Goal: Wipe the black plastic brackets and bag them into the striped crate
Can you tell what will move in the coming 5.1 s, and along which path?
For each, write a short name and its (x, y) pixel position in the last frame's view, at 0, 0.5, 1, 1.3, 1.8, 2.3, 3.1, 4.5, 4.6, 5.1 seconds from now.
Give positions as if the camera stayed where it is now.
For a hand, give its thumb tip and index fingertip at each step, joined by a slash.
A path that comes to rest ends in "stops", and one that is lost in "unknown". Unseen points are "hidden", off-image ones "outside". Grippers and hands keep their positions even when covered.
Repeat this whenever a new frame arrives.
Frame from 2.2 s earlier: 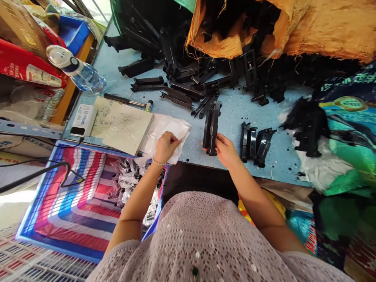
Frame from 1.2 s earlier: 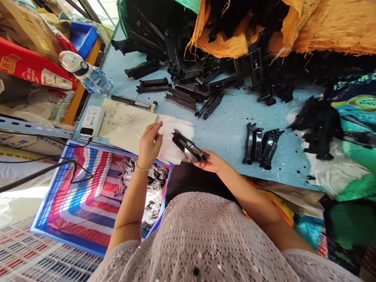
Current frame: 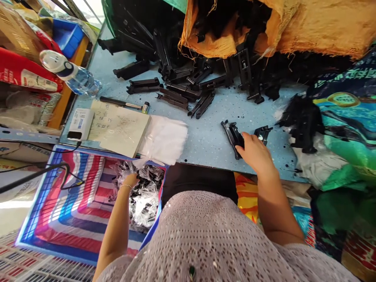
black plastic bracket pair: (233, 139) (208, 136) (184, 137) (182, 151) (189, 145) (176, 140) hidden hidden hidden hidden
black plastic bracket pair: (263, 135) (263, 135) (263, 135) (263, 135) (263, 135) (263, 135) (253, 149) (192, 135) (181, 153) (169, 140)
clear plastic bag: hidden hidden (169, 144) (168, 141) (167, 137) (175, 137) hidden hidden hidden hidden
clear plastic bag: hidden hidden hidden hidden hidden hidden hidden (168, 142) (168, 139) (165, 135)
left hand: (146, 179)/(143, 179) (174, 145)/(174, 148) (158, 147)/(165, 142) (165, 153)/(172, 136) (171, 160)/(172, 145) (187, 164)/(188, 152) unknown
right hand: (239, 145)/(241, 137) (208, 146)/(204, 145) (189, 149)/(187, 149) (188, 159)/(184, 159) (194, 153)/(186, 154) (185, 157)/(184, 147) (261, 140)/(251, 136) (192, 146)/(185, 149) (192, 157)/(185, 160) (178, 152)/(176, 150)

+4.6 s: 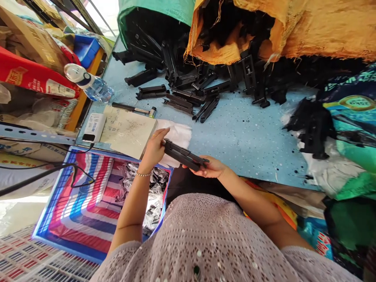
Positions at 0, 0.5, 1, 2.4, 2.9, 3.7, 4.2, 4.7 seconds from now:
black plastic bracket pair: (184, 155) (173, 142) hidden hidden hidden hidden hidden hidden
black plastic bracket pair: (206, 108) (206, 108) (206, 108) (206, 108) (214, 111) (213, 111) (224, 111) (205, 147)
small mallet with black handle: (135, 109) (135, 109) (135, 109) (135, 109) (135, 109) (128, 100) (127, 113) (127, 113)
stack of clear plastic bags: (173, 138) (173, 138) (168, 143) stops
left hand: (161, 144)/(169, 129) (182, 163)/(188, 153) (140, 186)/(137, 188) (141, 161)/(145, 150) (133, 138)/(141, 128) (128, 106)/(132, 102) (160, 128)/(162, 119) (206, 140)/(207, 137)
right hand: (196, 160)/(189, 163) (183, 155)/(181, 153) (174, 149)/(167, 144) (190, 128)/(183, 125) (209, 124)/(209, 114) (206, 134)/(201, 132) (224, 123)/(221, 120) (209, 135)/(212, 138)

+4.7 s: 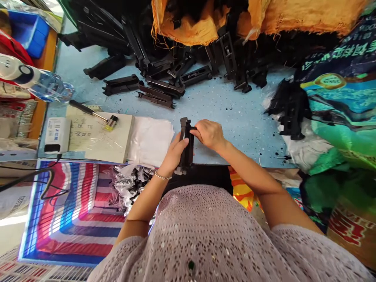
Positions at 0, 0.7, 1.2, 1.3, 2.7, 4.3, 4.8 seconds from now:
black plastic bracket pair: (186, 145) (208, 142) (206, 146) stops
black plastic bracket pair: (196, 76) (195, 77) (191, 131) (185, 130) (200, 153) stops
black plastic bracket pair: (166, 88) (166, 88) (166, 88) (166, 88) (175, 128) (218, 143) (218, 143)
black plastic bracket pair: (156, 97) (156, 97) (156, 97) (156, 97) (156, 97) (179, 135) (206, 125)
black plastic bracket pair: (182, 67) (182, 67) (182, 67) (182, 67) (182, 67) (182, 67) (174, 84)
left hand: (187, 137)/(190, 132) (203, 137)/(198, 130) unknown
right hand: (190, 130)/(195, 132) (197, 76)/(196, 69) (195, 117)/(198, 120) (192, 116)/(196, 125) (182, 131)/(189, 135) (183, 105)/(181, 106) (170, 88)/(175, 72)

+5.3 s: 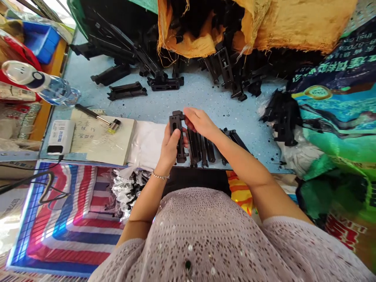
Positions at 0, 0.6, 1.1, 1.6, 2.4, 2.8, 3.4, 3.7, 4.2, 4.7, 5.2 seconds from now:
black plastic bracket pair: (238, 143) (238, 137) (243, 131) stops
black plastic bracket pair: (211, 146) (224, 135) (229, 134) stops
black plastic bracket pair: (194, 147) (194, 147) (194, 147) (194, 147) (194, 147) (194, 147) (204, 134) (191, 113) (170, 128) (171, 126) (162, 135)
black plastic bracket pair: (178, 136) (189, 140) (194, 149) (165, 133) (169, 158) (158, 148) hidden hidden hidden hidden hidden
left hand: (178, 128)/(178, 123) (187, 132)/(189, 132) (173, 150)/(173, 152) (154, 147)/(152, 150) (143, 150)/(147, 131) (173, 175)/(179, 158) (130, 186)/(131, 183) (145, 177)/(149, 177) (152, 147)/(151, 146) (154, 145)/(151, 148) (139, 149)/(148, 144)
right hand: (182, 114)/(184, 127) (230, 137)/(229, 125) (207, 152)/(199, 144) (170, 144)/(167, 146) (178, 163)/(174, 167) (168, 157)/(168, 161) (201, 123)/(193, 121) (197, 132)/(194, 123) (173, 146)/(168, 141) (171, 140)/(167, 138) (164, 145)/(162, 145)

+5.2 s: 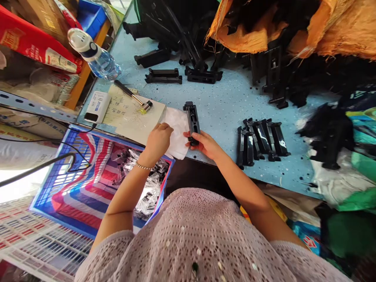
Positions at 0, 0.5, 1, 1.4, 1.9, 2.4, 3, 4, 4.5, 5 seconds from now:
black plastic bracket pair: (261, 139) (261, 139) (261, 139) (261, 139) (261, 139) (261, 139) (261, 139) (261, 139) (261, 139) (242, 139)
black plastic bracket pair: (245, 147) (245, 147) (245, 147) (247, 148) (242, 149) (215, 138) (189, 133) (196, 140) (160, 171) hidden
black plastic bracket pair: (192, 125) (188, 133) (197, 125) (136, 176) hidden hidden hidden hidden hidden hidden
clear plastic bag: (177, 135) (182, 132) (197, 121) (146, 185) hidden hidden hidden hidden hidden hidden
clear plastic bag: hidden hidden hidden hidden hidden (180, 138) (176, 136) (183, 128) (159, 164) hidden
left hand: (166, 133)/(175, 131) (175, 146)/(189, 131) (199, 157)/(213, 143) (132, 172)/(132, 164) unknown
right hand: (193, 135)/(189, 135) (190, 146)/(192, 136) (198, 151)/(200, 131) (242, 156)/(243, 149) (243, 157)/(242, 152) (215, 149)/(210, 147) (192, 142)/(190, 143) (199, 149)/(197, 149) (226, 150)/(221, 145) (248, 143)/(249, 136)

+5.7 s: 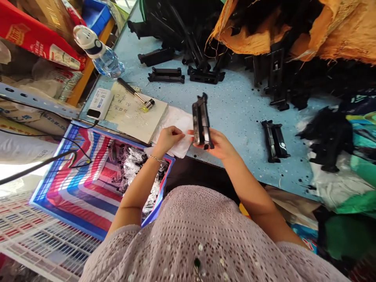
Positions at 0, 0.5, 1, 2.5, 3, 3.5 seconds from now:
black plastic bracket pair: (275, 141) (275, 141) (275, 141) (272, 142) (208, 136) (196, 137)
black plastic bracket pair: (201, 121) (187, 129) (188, 141) hidden hidden hidden
left hand: (182, 135)/(180, 136) (175, 134)/(177, 133) (168, 136)/(177, 117) (157, 161)/(151, 162) (180, 140)/(178, 142) (166, 139)/(174, 131)
right hand: (202, 133)/(196, 131) (189, 135)/(188, 135) (194, 146)/(192, 150) (276, 153)/(275, 153) (210, 148)/(204, 147) (198, 149)/(196, 146)

